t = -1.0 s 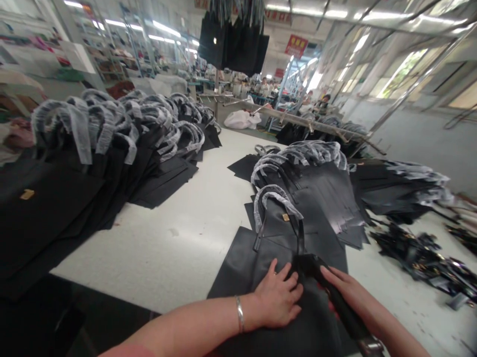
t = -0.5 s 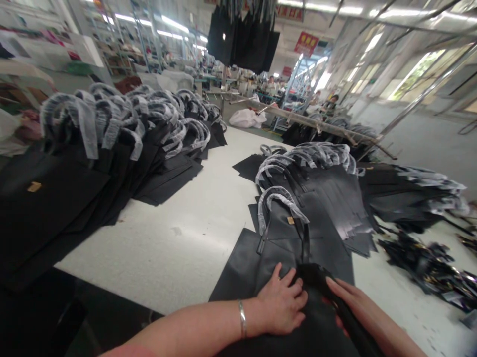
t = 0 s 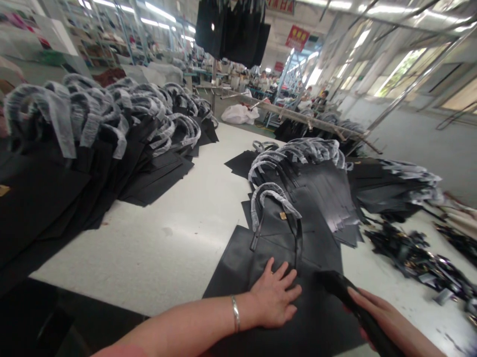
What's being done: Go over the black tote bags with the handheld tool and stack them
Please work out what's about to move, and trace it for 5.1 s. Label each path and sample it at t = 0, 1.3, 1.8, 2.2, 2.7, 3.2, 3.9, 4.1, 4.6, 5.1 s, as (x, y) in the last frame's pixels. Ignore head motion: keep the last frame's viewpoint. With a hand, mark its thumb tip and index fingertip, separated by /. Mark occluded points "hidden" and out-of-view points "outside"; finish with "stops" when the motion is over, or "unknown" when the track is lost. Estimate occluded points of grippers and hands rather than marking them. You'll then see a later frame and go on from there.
black handheld trimmer tool: (358, 310) outside outside outside outside outside outside outside (401, 339) (414, 337)
black tote bag with gold clasp: (267, 293) (276, 280) (273, 279) (274, 279) (276, 279) (275, 279) (275, 279) (275, 284) stops
left hand: (300, 309)/(305, 287) (331, 322)/(329, 321) (352, 346)/(344, 345) (347, 326)/(342, 327) (334, 348)/(335, 323) (336, 348)/(336, 321) (335, 347)/(334, 322) (336, 350)/(336, 325) outside/(339, 325) outside/(341, 316)
right hand: (345, 282)/(345, 292) outside unknown

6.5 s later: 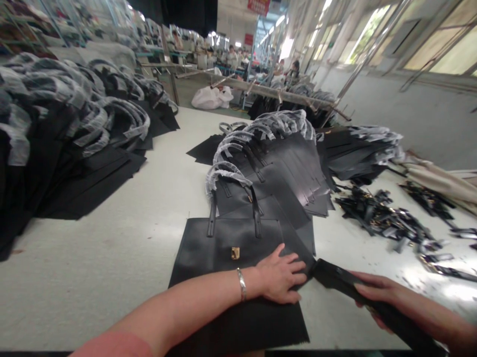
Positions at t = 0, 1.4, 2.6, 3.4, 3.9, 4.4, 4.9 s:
black handheld trimmer tool: (367, 298) (279, 265) (210, 273) (224, 248) (230, 290) (273, 288) (263, 300)
black tote bag with gold clasp: (237, 278) (236, 302) (217, 296) (226, 295) (222, 312) (87, 351) (178, 322)
left hand: (302, 299)/(304, 281) (265, 329)/(263, 320) (218, 317)/(217, 290) (206, 311)/(213, 293) (202, 256)/(200, 246) (116, 221)/(142, 208) (215, 278)/(216, 265)
right hand: (349, 279)/(341, 270) (275, 265)/(278, 251) (198, 267)/(214, 256) (200, 230)/(216, 219) (212, 277)/(228, 258) (268, 289)/(277, 263) unknown

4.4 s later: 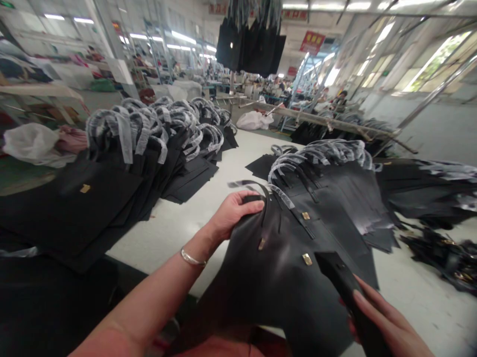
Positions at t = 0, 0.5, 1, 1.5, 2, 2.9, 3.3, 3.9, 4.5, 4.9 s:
black handheld trimmer tool: (350, 296) (339, 304) (327, 312) (341, 301) (335, 298) (302, 271) (291, 270) (271, 267) (263, 260) (278, 254)
black tote bag with gold clasp: (250, 278) (255, 301) (255, 302) (256, 301) (255, 304) (252, 296) (250, 296) (246, 286) (244, 278) (248, 279)
left hand: (266, 206)/(264, 202) (286, 274)/(284, 264) (281, 297)/(277, 286) (279, 296)/(276, 288) (278, 296)/(277, 290) (274, 305)/(274, 295) (273, 306)/(274, 296) (274, 306)/(271, 295) (274, 306)/(270, 296) (275, 304)/(273, 290)

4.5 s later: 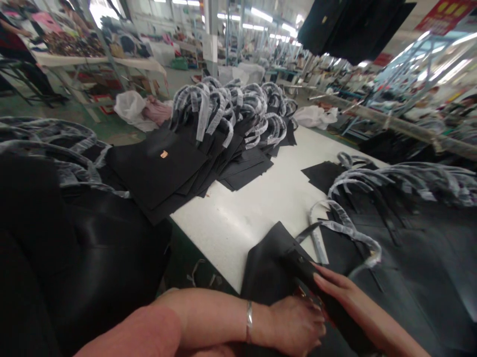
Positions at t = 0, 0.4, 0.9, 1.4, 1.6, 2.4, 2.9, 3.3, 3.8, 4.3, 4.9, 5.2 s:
black handheld trimmer tool: (324, 295) (356, 303) (396, 350) outside outside outside outside outside outside outside (386, 349) (395, 331)
black tote bag with gold clasp: (297, 302) (307, 312) (285, 254) (272, 213) stops
black tote bag with gold clasp: (376, 307) (376, 307) (376, 307) outside outside outside outside outside outside outside outside outside
left hand: (322, 349)/(315, 333) (325, 349)/(322, 330) (295, 253)/(299, 239) (360, 352)/(367, 318) outside outside outside unknown
right hand: (309, 272)/(302, 263) (351, 291)/(339, 266) unknown

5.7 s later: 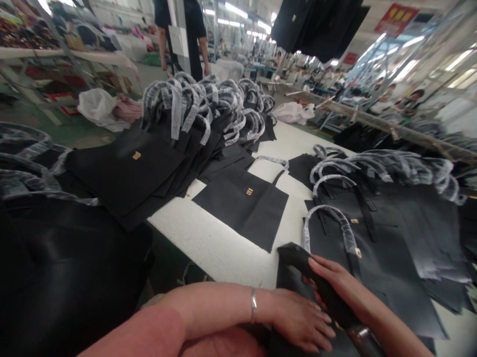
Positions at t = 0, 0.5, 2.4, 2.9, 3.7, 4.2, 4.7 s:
black handheld trimmer tool: (326, 290) (317, 274) hidden hidden outside (394, 351) (412, 343)
black tote bag with gold clasp: (332, 322) (328, 318) outside (370, 344) (326, 335) (328, 328) (321, 320)
left hand: outside/(328, 351) outside/(329, 351) (299, 277)/(290, 264) (441, 240)/(397, 230) (322, 342)/(323, 309) (323, 340)/(328, 307) (314, 329)/(324, 304)
right hand: (307, 261)/(300, 261) (303, 246)/(302, 240) unknown

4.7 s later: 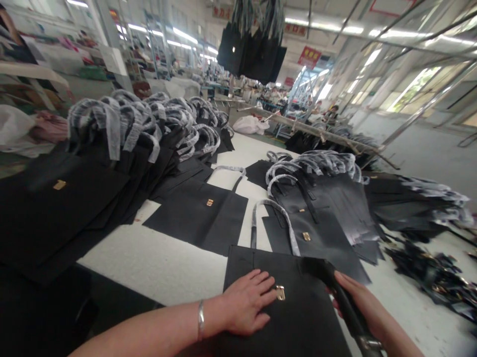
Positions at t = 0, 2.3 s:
black tote bag with gold clasp: (279, 309) (265, 295)
left hand: (273, 321)/(281, 293) (248, 264)/(244, 248)

